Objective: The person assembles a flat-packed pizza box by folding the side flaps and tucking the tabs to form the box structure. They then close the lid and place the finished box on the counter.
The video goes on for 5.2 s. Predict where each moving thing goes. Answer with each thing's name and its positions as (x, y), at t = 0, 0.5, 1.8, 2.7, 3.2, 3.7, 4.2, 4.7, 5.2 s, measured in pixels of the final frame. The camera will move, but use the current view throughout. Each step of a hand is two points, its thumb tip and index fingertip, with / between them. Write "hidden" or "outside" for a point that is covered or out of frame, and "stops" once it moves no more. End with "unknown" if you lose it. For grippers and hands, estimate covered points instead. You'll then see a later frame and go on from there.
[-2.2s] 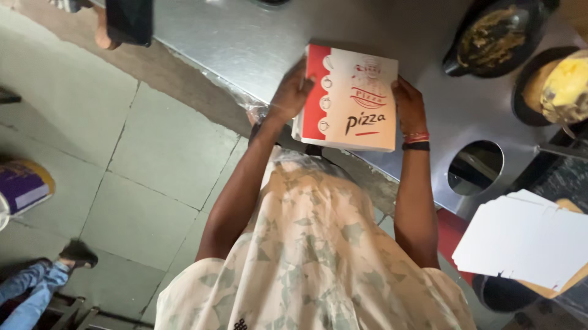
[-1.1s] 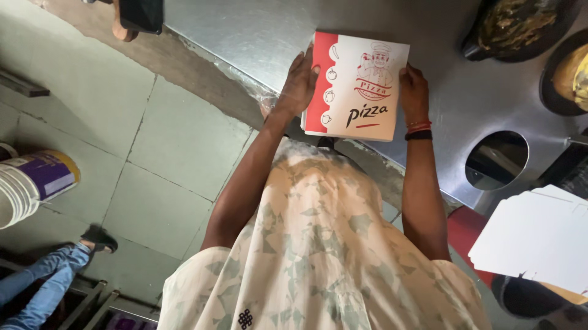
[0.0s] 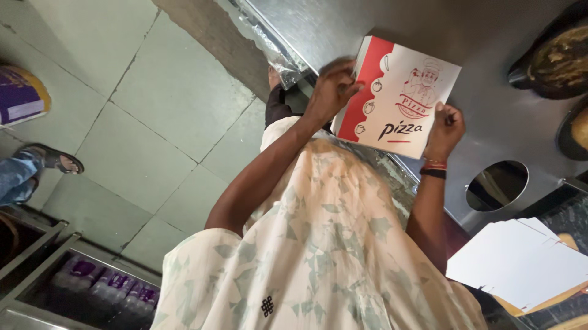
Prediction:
assembled red and white pizza box: (397, 97) (385, 105) (387, 99) (419, 106) (424, 109) (430, 111) (425, 111) (424, 111) (421, 103)
left hand: (362, 85)/(349, 83) (349, 99)/(335, 97) (327, 121)/(320, 116) (377, 75)/(388, 59) (393, 81)/(381, 45) (397, 136)/(421, 107) (399, 138)/(421, 101) (398, 127)/(411, 84) (395, 116)/(401, 82)
right hand: (441, 106)/(442, 102) (424, 125)/(421, 128) (402, 150)/(398, 150) (472, 134)/(460, 119) (481, 136)/(462, 116) (468, 140)/(468, 120) (462, 125)/(461, 109) (461, 124)/(461, 108) (447, 138)/(452, 110)

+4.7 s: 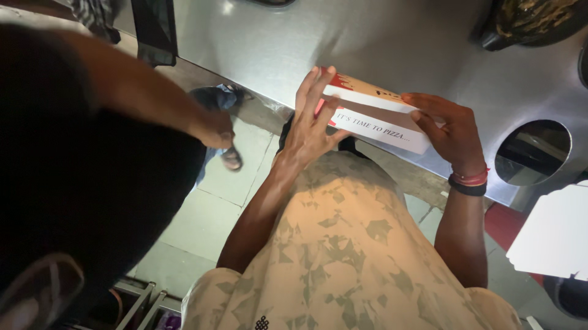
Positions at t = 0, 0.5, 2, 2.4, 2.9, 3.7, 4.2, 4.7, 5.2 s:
assembled red and white pizza box: (372, 110) (366, 104) (369, 109) (385, 131) (404, 122) (399, 127) (396, 118) (394, 72) (374, 66)
left hand: (357, 130)/(344, 91) (349, 122)/(335, 93) (364, 164)/(375, 155) (349, 150)/(358, 138) (342, 134)/(334, 108) (341, 127)/(333, 96) (339, 113)/(332, 77) (316, 113)/(316, 106) (320, 71)/(317, 60)
right hand: (413, 111)/(407, 97) (407, 127)/(398, 101) (393, 171)/(376, 143) (413, 167)/(403, 140) (419, 186)/(450, 146) (435, 153)/(440, 153) (409, 178)/(441, 139) (418, 134)/(425, 134) (393, 107)/(399, 94)

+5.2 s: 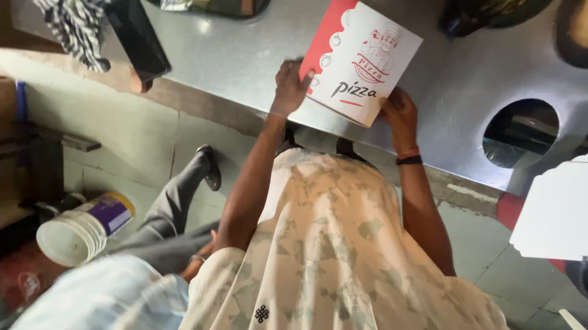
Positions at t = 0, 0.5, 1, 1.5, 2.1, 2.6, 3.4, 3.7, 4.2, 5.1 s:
assembled red and white pizza box: (358, 62) (354, 73) (381, 92) (388, 79) (357, 76) (356, 63) outside outside outside hidden
flat pizza box blank: (556, 211) (556, 211) (556, 211) (556, 211) (556, 211) (556, 211) (556, 211) (556, 211) (556, 211) outside
left hand: (308, 75)/(304, 64) (323, 72)/(311, 35) (349, 75)/(353, 67) (353, 68)/(342, 26) (326, 91)/(322, 59) (330, 113)/(322, 88) outside outside outside (401, 144)/(423, 145)
right hand: (383, 100)/(388, 87) (364, 91)/(369, 82) (389, 93)/(396, 84) (395, 121)/(401, 106) (375, 121)/(391, 87) (378, 111)/(394, 93) outside outside (416, 169)/(414, 163) (495, 271)/(493, 269)

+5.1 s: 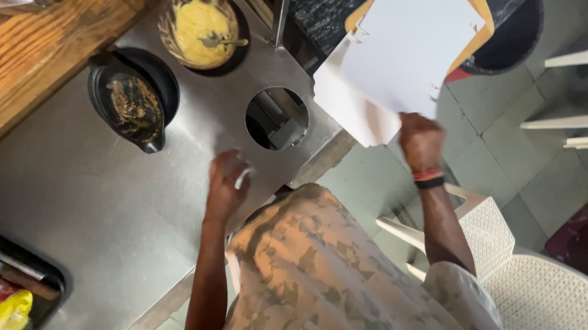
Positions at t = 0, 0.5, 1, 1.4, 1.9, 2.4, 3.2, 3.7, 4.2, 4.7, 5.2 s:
flat pizza box blank: (397, 64) (393, 51) (365, 45) (370, 69) (373, 75) (366, 71) (372, 70) (378, 71) (375, 71) (412, 65) (263, 163)
left hand: (248, 174)/(247, 165) (276, 160)/(276, 153) (290, 141)/(273, 126) (286, 114)/(276, 101) (296, 119)/(286, 105) (301, 120)/(285, 104) (303, 117)/(285, 99) (318, 117)/(299, 100) (316, 118)/(296, 103) (309, 116)/(297, 113) (232, 199)/(238, 187)
right hand: (404, 121)/(402, 121) (445, 78)/(443, 78) (355, 111)/(359, 104) (392, 114)/(392, 106) (392, 102)/(398, 92) (391, 103)/(399, 90) (404, 101)/(404, 95) (397, 100)/(402, 101) (402, 99)/(406, 94) (449, 72)/(456, 75) (297, 130)/(294, 132)

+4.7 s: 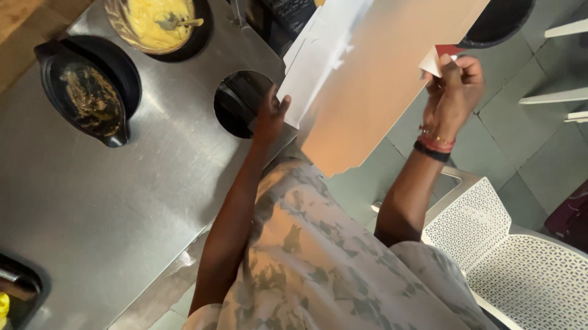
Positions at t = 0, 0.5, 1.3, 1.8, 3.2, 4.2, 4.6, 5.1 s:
flat pizza box blank: (390, 69) (235, 173) (110, 282) (93, 248) (87, 247) (87, 250) (91, 237) (83, 236)
left hand: (288, 102)/(276, 97) (199, 203)/(207, 188) (127, 318)/(144, 322) (172, 285)/(160, 279) (139, 274)/(135, 271) (158, 279)/(145, 278) (158, 281)/(146, 279) (154, 290)/(146, 289)
right hand: (446, 60)/(453, 65) (248, 152)/(244, 155) (141, 259)/(146, 246) (168, 223)/(158, 218) (157, 263)/(152, 261) (164, 269)/(153, 255) (174, 245)/(168, 238) (185, 229)/(177, 218)

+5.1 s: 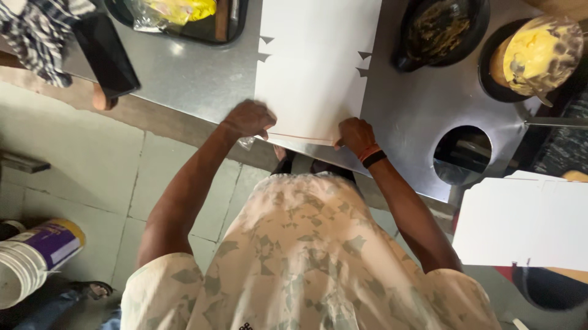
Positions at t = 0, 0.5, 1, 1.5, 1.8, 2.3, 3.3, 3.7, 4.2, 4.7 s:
flat pizza box blank: (314, 57) (312, 72) (304, 112) (300, 89) (296, 85) (289, 75) (287, 81) (299, 65) (303, 57) (317, 59)
left hand: (266, 137)/(263, 129) (277, 159)/(277, 153) (281, 134)/(292, 129) (260, 128)/(273, 135) (275, 141)/(261, 127) (279, 128)/(241, 109) (283, 161)/(286, 135) (278, 135)/(269, 126) (296, 109)/(291, 109) (254, 67)/(252, 62)
right hand: (337, 147)/(346, 137) (326, 162)/(328, 157) (331, 192)/(333, 183) (340, 87)/(347, 66) (326, 61)/(331, 36) (293, 146)/(285, 124) (345, 138)/(352, 110) (348, 106)/(371, 81) (362, 85)/(378, 64) (356, 120)/(360, 106)

